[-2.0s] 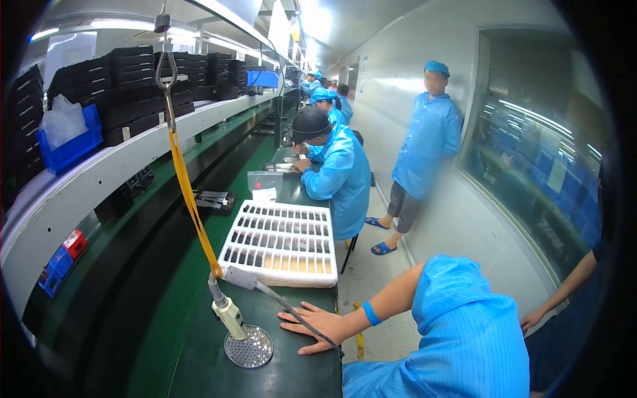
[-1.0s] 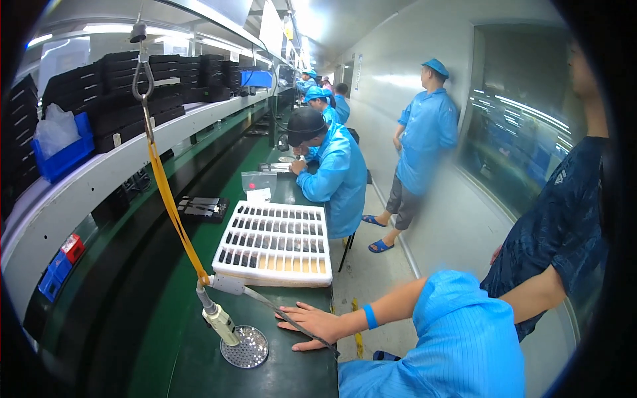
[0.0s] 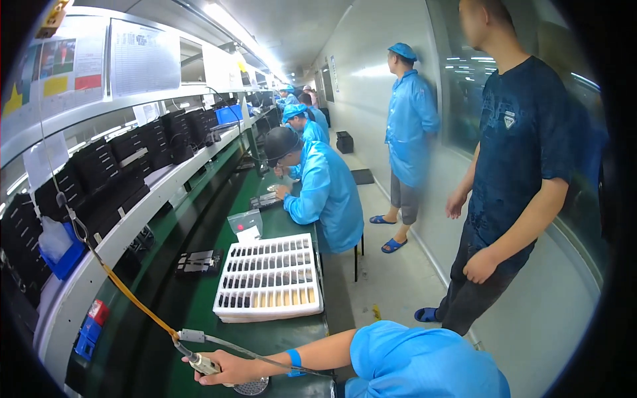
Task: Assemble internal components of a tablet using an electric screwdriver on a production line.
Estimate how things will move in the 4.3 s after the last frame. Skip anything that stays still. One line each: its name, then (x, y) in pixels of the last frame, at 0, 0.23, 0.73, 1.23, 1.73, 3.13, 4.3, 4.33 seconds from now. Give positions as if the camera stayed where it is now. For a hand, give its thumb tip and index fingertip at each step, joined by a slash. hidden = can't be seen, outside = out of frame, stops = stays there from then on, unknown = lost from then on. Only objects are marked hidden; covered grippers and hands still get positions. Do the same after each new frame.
cream electric screwdriver: (204, 365) (214, 367) (223, 371) (224, 374) (209, 367) (219, 344) stops
open tablet chassis with silver panels: (199, 263) (199, 263) (199, 263) (199, 263) (199, 263) (186, 282) outside outside
left hand: outside outside outside outside outside (186, 294)/(181, 294) outside outside
right hand: (202, 381)/(184, 362) (211, 385)/(206, 379) (219, 389)/(223, 389) (221, 391)/(226, 385) (205, 384)/(210, 380) (218, 353)/(212, 343) (215, 361)/(213, 356) (215, 360)/(213, 356)

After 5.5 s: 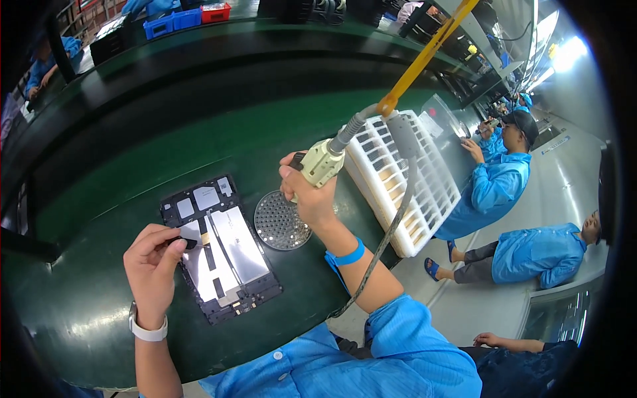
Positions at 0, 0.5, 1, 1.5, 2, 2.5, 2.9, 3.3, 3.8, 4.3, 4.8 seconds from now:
cream electric screwdriver: (320, 164) (322, 164) (319, 165) (324, 163) (337, 164) (393, 191) (401, 175) (381, 174) (334, 168) (335, 175) (335, 163)
open tablet chassis with silver panels: (221, 249) (221, 249) (223, 251) (223, 262) (228, 288) (237, 293) (237, 293) (237, 293) (237, 293) (237, 293) (234, 287)
small black speaker module: (188, 239) (200, 231) (210, 182) (214, 193) (221, 221) hidden hidden hidden hidden hidden (230, 221)
left hand: (181, 244)/(179, 233) (195, 230)/(193, 220) (223, 180)/(219, 173) (227, 193)/(225, 185) (233, 220)/(231, 208) (274, 251)/(268, 238) (283, 300)/(278, 280) (286, 270)/(281, 252) unknown
right hand: (284, 168)/(287, 162) (284, 169)/(288, 163) (282, 171)/(285, 162) (285, 169)/(287, 161) (290, 167)/(292, 158) (360, 207)/(333, 173) (353, 184)/(341, 159) (335, 175)/(327, 156) (300, 168)/(302, 162) (301, 176)/(309, 169) (296, 169)/(298, 161)

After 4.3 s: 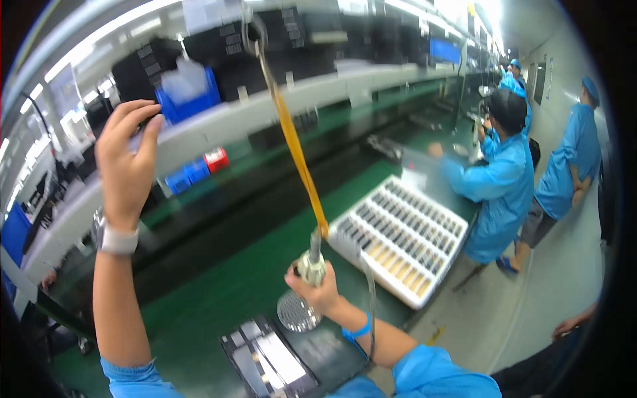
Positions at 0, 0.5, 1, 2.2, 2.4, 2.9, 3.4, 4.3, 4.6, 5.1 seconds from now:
cream electric screwdriver: (312, 271) (312, 261) (313, 266) (265, 278) (267, 279) (302, 256) (298, 255) (268, 301) (280, 291) (331, 256)
open tablet chassis with silver panels: (267, 361) (265, 359) (263, 356) (257, 357) (256, 356) (256, 353) (252, 353) (249, 360) (254, 368) (241, 362)
left hand: (157, 118)/(154, 108) (251, 326)/(246, 321) (249, 324)/(244, 317) (258, 316)/(258, 313) (259, 316)/(258, 313) (259, 315)/(258, 313) (257, 315)/(256, 314) (259, 317)/(259, 314) (264, 324)/(260, 325) (309, 378)/(301, 365)
right hand: (286, 279)/(291, 273) (287, 274)/(287, 268) (289, 279)/(290, 273) (243, 293)/(244, 288) (245, 293)/(244, 287) (280, 264)/(281, 259) (276, 262)/(278, 259) (245, 315)/(244, 307) (260, 307)/(262, 299) (308, 267)/(306, 259)

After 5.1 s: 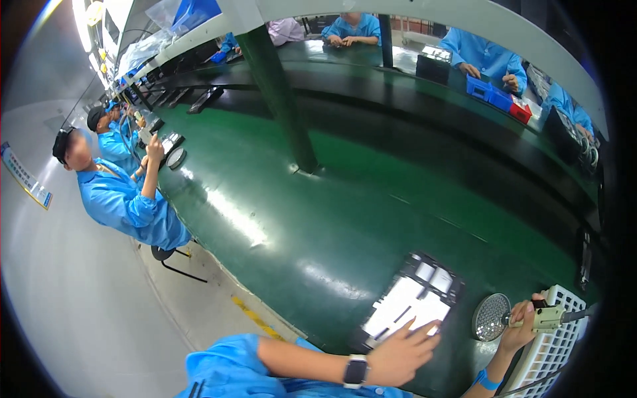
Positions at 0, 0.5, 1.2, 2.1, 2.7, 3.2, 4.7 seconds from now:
cream electric screwdriver: (545, 317) (534, 317) (532, 318) (536, 321) (517, 320) (522, 305) (525, 306)
open tablet chassis with silver panels: (410, 306) (267, 217) (239, 184) (236, 189) (236, 189) hidden hidden
left hand: (412, 369)/(424, 353) (289, 256)/(297, 236) (247, 205)/(245, 201) (366, 236)/(369, 227) (432, 245)/(437, 239) (439, 243)/(437, 235) (445, 244)/(442, 237)
right hand: (530, 303)/(534, 295) (520, 301)/(526, 296) (516, 302)/(525, 297) (519, 307)/(526, 299) (498, 302)/(509, 293) (514, 301)/(524, 292) (518, 301)/(527, 292)

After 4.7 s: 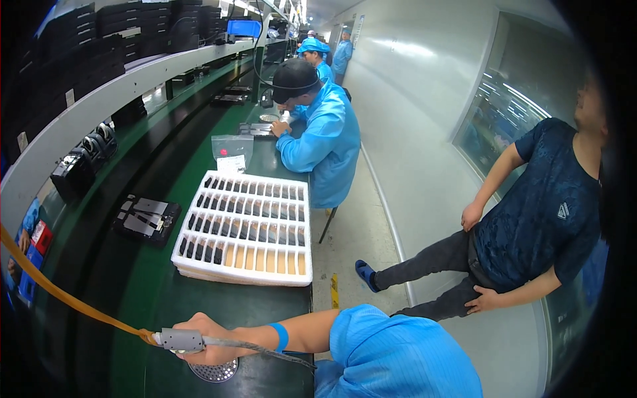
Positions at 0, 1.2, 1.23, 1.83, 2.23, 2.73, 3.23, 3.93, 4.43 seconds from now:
cream electric screwdriver: (187, 340) (181, 348) (181, 348) (177, 351) (178, 344) (175, 347) (178, 341) (185, 340) (178, 341)
open tablet chassis with silver panels: (146, 219) (146, 219) (146, 219) (138, 239) (133, 235) (111, 287) (155, 392) outside outside
left hand: outside (149, 397)/(144, 394) (145, 391)/(139, 387) (153, 274)/(131, 254) (140, 262)/(120, 253) (103, 327)/(98, 317) outside outside outside

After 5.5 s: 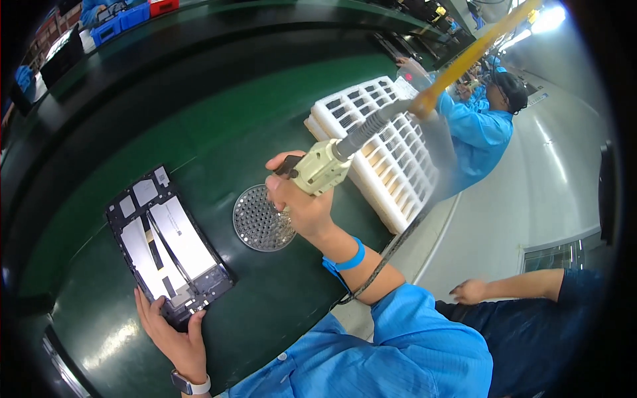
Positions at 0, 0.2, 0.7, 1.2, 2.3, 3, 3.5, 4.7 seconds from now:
cream electric screwdriver: (318, 169) (313, 167) (308, 168) (298, 165) (369, 208) (379, 209) (357, 191) (370, 165)
open tablet chassis with silver panels: (169, 247) (168, 245) (169, 246) (160, 244) (160, 244) (160, 244) (160, 244) (157, 264)
small black speaker module: hidden hidden hidden hidden hidden hidden (150, 162) (159, 172)
left hand: (196, 312)/(159, 300) (195, 313)/(159, 301) (191, 314)/(160, 300) (324, 314)/(335, 298) (355, 124)/(350, 123) (358, 122)/(357, 113) (157, 160)/(158, 154) (170, 175)/(160, 167)
right hand: (273, 181)/(274, 163) (269, 180)/(269, 164) (264, 180)/(269, 167) (269, 170)/(275, 151) (353, 270)/(330, 243) (354, 271)/(336, 241) (328, 248)/(314, 216) (322, 210)/(315, 187)

